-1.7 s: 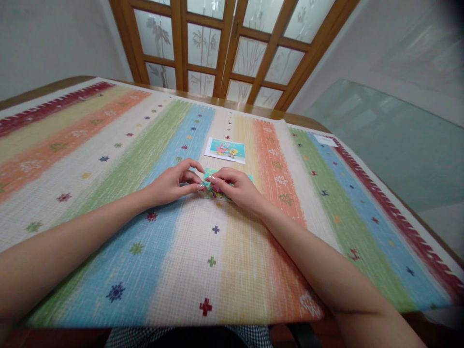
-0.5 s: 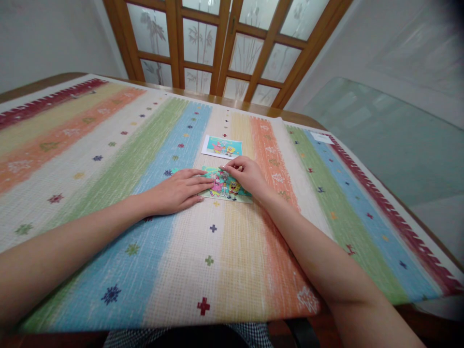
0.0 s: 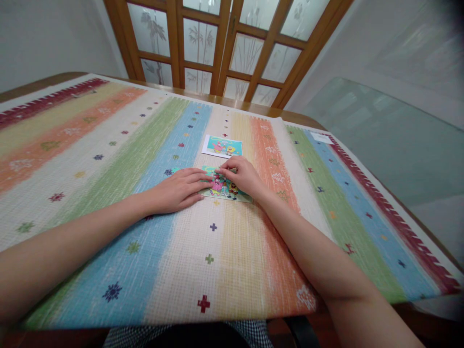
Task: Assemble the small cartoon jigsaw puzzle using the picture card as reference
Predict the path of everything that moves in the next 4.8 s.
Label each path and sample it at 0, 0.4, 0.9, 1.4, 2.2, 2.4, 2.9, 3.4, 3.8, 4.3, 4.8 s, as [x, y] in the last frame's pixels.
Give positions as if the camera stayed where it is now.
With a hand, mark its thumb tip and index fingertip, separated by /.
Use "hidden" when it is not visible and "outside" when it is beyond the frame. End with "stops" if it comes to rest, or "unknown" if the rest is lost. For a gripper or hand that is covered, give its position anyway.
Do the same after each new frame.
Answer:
small jigsaw piece: [217, 172] [205, 185] [205, 181] [216, 171] [214, 172] [214, 172] [219, 172] [217, 175] [217, 175] [217, 176] hidden
left hand: [204, 197]/[215, 188] [207, 188]/[203, 188] [207, 185]/[199, 188] [205, 191]/[210, 180] stops
right hand: [217, 171]/[220, 175] [204, 180]/[212, 188] [205, 175]/[213, 186] [215, 168]/[221, 176] [213, 170]/[217, 174] [213, 172]/[216, 173] [222, 170]/[222, 175] [225, 178]/[216, 179] [226, 177]/[217, 176] [226, 178]/[217, 178] [228, 174]/[216, 169]

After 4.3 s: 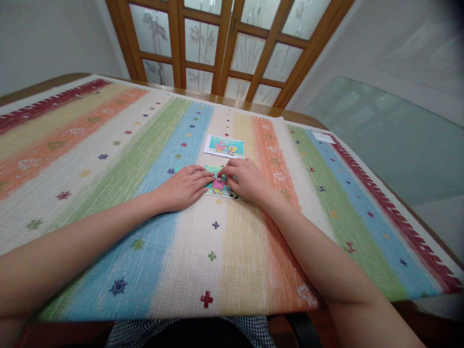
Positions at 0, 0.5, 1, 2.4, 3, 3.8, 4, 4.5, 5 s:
small turquoise jigsaw piece: hidden hidden [188, 172] [190, 173] [196, 169] [219, 196] [219, 198] [255, 168] [243, 173]
left hand: [208, 190]/[215, 180] [208, 190]/[215, 180] [186, 165]/[193, 162] [188, 175]/[187, 170] [196, 169]/[191, 170] [216, 199]/[213, 200] [216, 199]/[214, 201] [211, 198]/[220, 190] [214, 202]/[225, 190]
right hand: [228, 178]/[219, 177] [230, 174]/[218, 168] [246, 176]/[236, 174] [253, 174]/[244, 175] [254, 173]/[244, 172] [223, 201]/[220, 202] [223, 200]/[221, 203] [258, 165]/[258, 166] [245, 173]/[242, 174]

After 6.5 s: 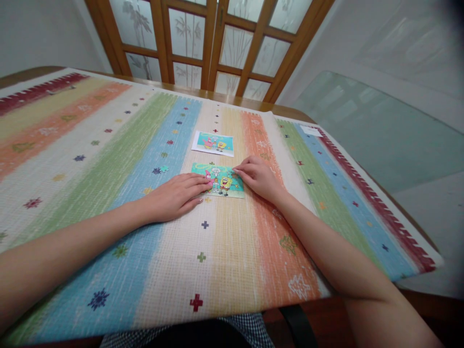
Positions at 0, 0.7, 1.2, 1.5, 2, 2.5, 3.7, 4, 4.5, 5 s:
small turquoise jigsaw piece: [165, 169] [165, 169] [165, 169] [165, 169] [164, 169] [165, 165] [239, 170] [238, 173] [235, 176] [233, 175]
left hand: [202, 200]/[214, 188] [203, 200]/[214, 188] [197, 188]/[204, 177] [161, 154]/[169, 154] [167, 175]/[161, 166] [166, 166]/[161, 167] [202, 197]/[213, 184] stops
right hand: [237, 171]/[233, 172] [236, 182]/[230, 179] [238, 172]/[231, 174] [246, 165]/[239, 165] [244, 167]/[237, 166] [244, 166]/[237, 166] [241, 170]/[238, 172] [240, 176]/[240, 178] [238, 178]/[236, 179] [235, 178]/[231, 177]

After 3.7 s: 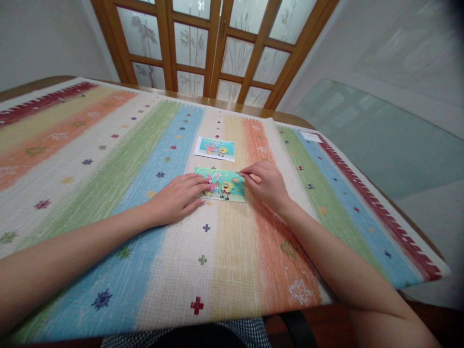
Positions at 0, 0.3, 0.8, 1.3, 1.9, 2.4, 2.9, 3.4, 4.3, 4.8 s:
right hand: [242, 174]/[239, 177] [241, 180]/[241, 182] [239, 183]/[237, 183] [236, 182]/[232, 181] [239, 181]/[234, 181] [240, 183]/[232, 184] [241, 182]/[233, 182] [246, 181]/[236, 184] [247, 177]/[239, 178] [245, 176]/[234, 173]

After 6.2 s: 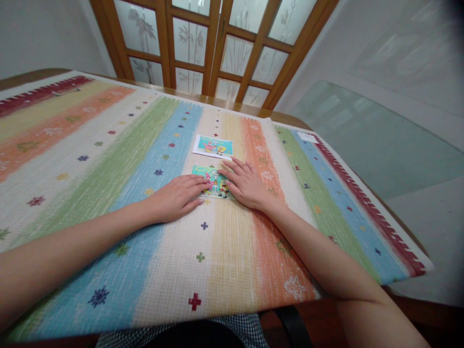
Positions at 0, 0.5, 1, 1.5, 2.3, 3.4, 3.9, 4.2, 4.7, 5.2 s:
small cartoon jigsaw puzzle: [217, 183] [217, 183] [217, 183] [217, 183] [216, 183] [217, 184] [216, 183] [217, 184] [216, 182] [241, 181]
left hand: [204, 201]/[213, 187] [203, 201]/[212, 187] [194, 185]/[199, 169] [195, 186]/[199, 172] [190, 183]/[196, 170] [191, 184]/[196, 171] [191, 184]/[197, 173] [190, 184]/[197, 173] [183, 173]/[189, 158] [185, 176]/[191, 162]
right hand: [226, 182]/[218, 173] [224, 183]/[217, 173] [245, 175]/[238, 160] [239, 185]/[233, 168] [242, 176]/[234, 165] [237, 181]/[234, 167] [238, 182]/[234, 167] [237, 182]/[234, 167] [203, 201]/[199, 177] [230, 193]/[224, 174]

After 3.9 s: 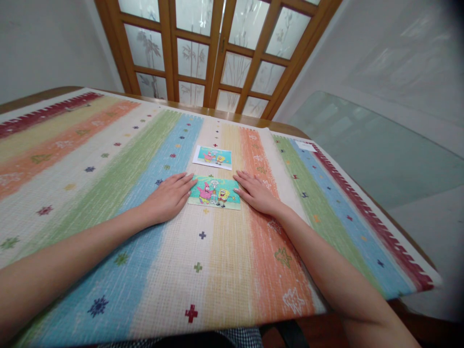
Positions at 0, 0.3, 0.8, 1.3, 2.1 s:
small cartoon jigsaw puzzle: [215, 192] [215, 193] [214, 192] [239, 191] [265, 187]
left hand: [190, 193]/[196, 182] [189, 194]/[196, 183] [182, 182]/[189, 168] [185, 185]/[191, 172] [186, 190]/[191, 174]
right hand: [236, 191]/[232, 176] [235, 191]/[232, 177] [202, 210]/[198, 187] [228, 202]/[222, 184] [210, 173]/[209, 162]

